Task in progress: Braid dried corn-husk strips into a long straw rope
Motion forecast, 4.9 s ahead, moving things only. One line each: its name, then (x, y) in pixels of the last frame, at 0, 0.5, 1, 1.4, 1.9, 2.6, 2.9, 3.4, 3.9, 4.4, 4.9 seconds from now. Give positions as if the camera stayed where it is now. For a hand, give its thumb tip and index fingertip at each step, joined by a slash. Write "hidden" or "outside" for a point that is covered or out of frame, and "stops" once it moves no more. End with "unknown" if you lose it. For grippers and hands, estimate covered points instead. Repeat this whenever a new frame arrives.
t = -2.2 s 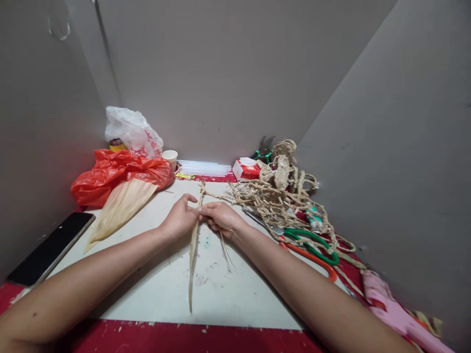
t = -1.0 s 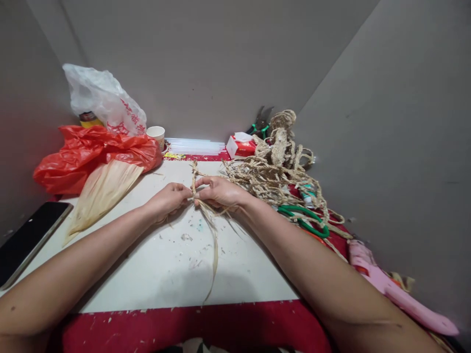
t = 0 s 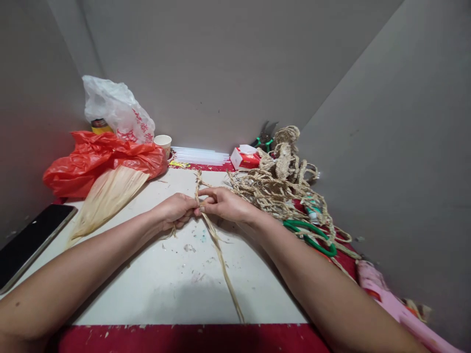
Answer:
left hand: (200, 208)/(198, 213) (198, 208)/(197, 217) (198, 210)/(189, 215) (200, 203)/(195, 211) (201, 209)/(198, 219) (195, 219)/(198, 220) (200, 220)/(202, 220) (191, 200)/(191, 205) (195, 209)/(191, 212) (197, 212)/(193, 217) (196, 212)/(189, 217)
right hand: (200, 211)/(194, 199) (206, 210)/(210, 217) (197, 223)/(200, 233) (203, 188)/(208, 202) (194, 203)/(202, 218) (194, 209)/(201, 217) (189, 211)/(199, 219) (192, 208)/(206, 210) (194, 210)/(201, 215) (196, 214)/(205, 222) (199, 217)/(203, 229)

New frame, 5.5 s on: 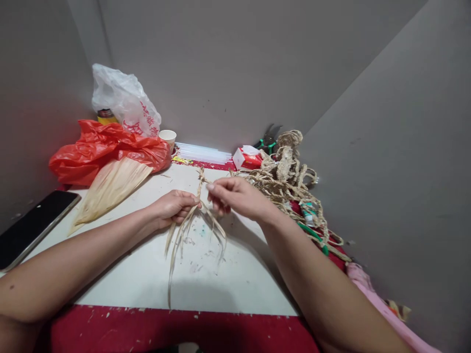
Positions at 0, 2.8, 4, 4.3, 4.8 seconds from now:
braided corn-husk rope: (199, 199) (191, 191) (193, 184) stops
wide dried corn husk: (110, 188) (197, 256) (198, 242) (200, 249) (190, 259)
left hand: (203, 202)/(199, 208) (202, 205)/(203, 209) (188, 189)/(186, 191) (195, 194)/(191, 202) (197, 195)/(194, 203)
right hand: (203, 193)/(211, 208) (190, 231)/(200, 231) (199, 218)/(204, 218) (193, 218)/(199, 220) (189, 216)/(197, 222)

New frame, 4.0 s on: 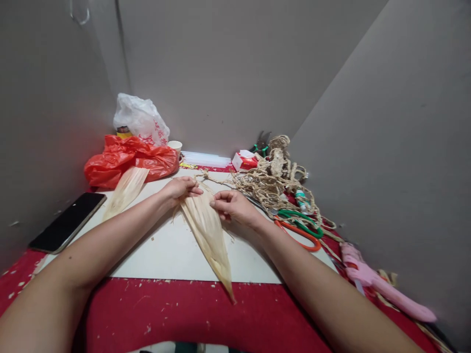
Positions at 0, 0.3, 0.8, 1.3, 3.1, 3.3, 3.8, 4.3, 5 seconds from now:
braided corn-husk rope: (201, 180) (204, 181) (204, 182) (204, 182) (204, 194) stops
wide dried corn husk: (208, 230) (210, 237) (202, 246) (206, 252) (99, 199) stops
narrow corn-husk strip: hidden hidden hidden hidden (208, 201) (244, 201) (243, 207) (180, 244) (180, 244)
left hand: (197, 185)/(195, 186) (203, 188)/(201, 195) (205, 189)/(203, 196) (206, 190)/(204, 196) (208, 193)/(207, 197) stops
right hand: (209, 205)/(212, 206) (203, 206)/(209, 208) (200, 205)/(207, 210) (203, 207)/(209, 210) (183, 155)/(183, 171) (225, 169)/(226, 171) (220, 185)/(222, 186) (202, 170)/(201, 173) (206, 194)/(218, 198)

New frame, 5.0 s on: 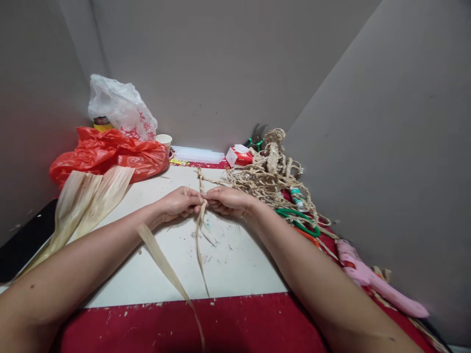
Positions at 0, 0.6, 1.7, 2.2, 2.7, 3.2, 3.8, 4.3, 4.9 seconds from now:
narrow corn-husk strip: (169, 273) (169, 273) (186, 235) (184, 235) (190, 242) hidden hidden hidden hidden
left hand: (209, 201)/(199, 210) (168, 190)/(162, 198) (203, 203)/(198, 205) (202, 199)/(199, 203) (196, 198)/(195, 204) (198, 205)/(200, 195) (200, 203)/(196, 193) (201, 205)/(201, 207) (202, 202)/(196, 202)
right hand: (201, 196)/(215, 200) (205, 195)/(218, 199) (205, 193)/(218, 198) (204, 195)/(216, 201) (193, 195)/(201, 203) (197, 200)/(206, 200) (200, 202)/(212, 201) (204, 204)/(218, 204) (202, 203)/(213, 206)

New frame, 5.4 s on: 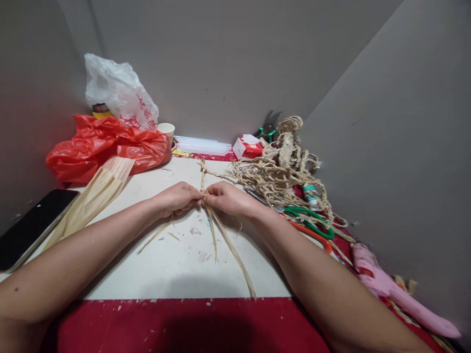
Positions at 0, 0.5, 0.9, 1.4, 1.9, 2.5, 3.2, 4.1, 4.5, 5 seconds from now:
left hand: (205, 198)/(199, 205) (202, 199)/(201, 207) (203, 199)/(192, 203) (207, 194)/(204, 200) (202, 198)/(198, 208) (196, 216)/(199, 212) (206, 197)/(204, 204) (204, 200)/(194, 206) (206, 199)/(203, 204) (209, 203)/(208, 210)
right hand: (201, 203)/(210, 206) (211, 201)/(214, 209) (205, 212)/(206, 222) (203, 181)/(210, 195) (202, 196)/(213, 200) (199, 199)/(210, 203) (203, 198)/(208, 201) (204, 213)/(207, 222) (208, 187)/(218, 200) (199, 195)/(209, 211)

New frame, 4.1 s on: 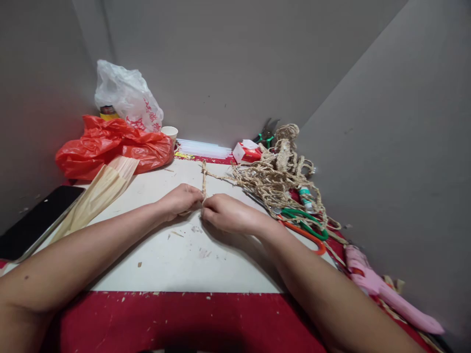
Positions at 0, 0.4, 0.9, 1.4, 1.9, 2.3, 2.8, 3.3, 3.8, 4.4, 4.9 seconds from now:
wide dried corn husk: (91, 200) (91, 200) (91, 200) (91, 200) (89, 206) (76, 212) (63, 207) (134, 225) (178, 219) (181, 227) (180, 227)
left hand: (205, 200)/(196, 204) (208, 198)/(205, 203) (210, 202)/(209, 208) (204, 197)/(199, 202) (146, 156)/(137, 162) (103, 183)/(91, 175) (80, 190)/(70, 187) (157, 204)/(154, 190) (204, 203)/(204, 194) (201, 208)/(201, 198) (201, 201)/(200, 197)
right hand: (206, 212)/(208, 220) (210, 186)/(220, 199) (201, 195)/(210, 210) (204, 193)/(216, 200) (210, 190)/(222, 196) (206, 192)/(219, 198) (204, 194)/(217, 200) (203, 194)/(217, 198) (208, 191)/(210, 198) (200, 195)/(217, 201) (200, 197)/(216, 200)

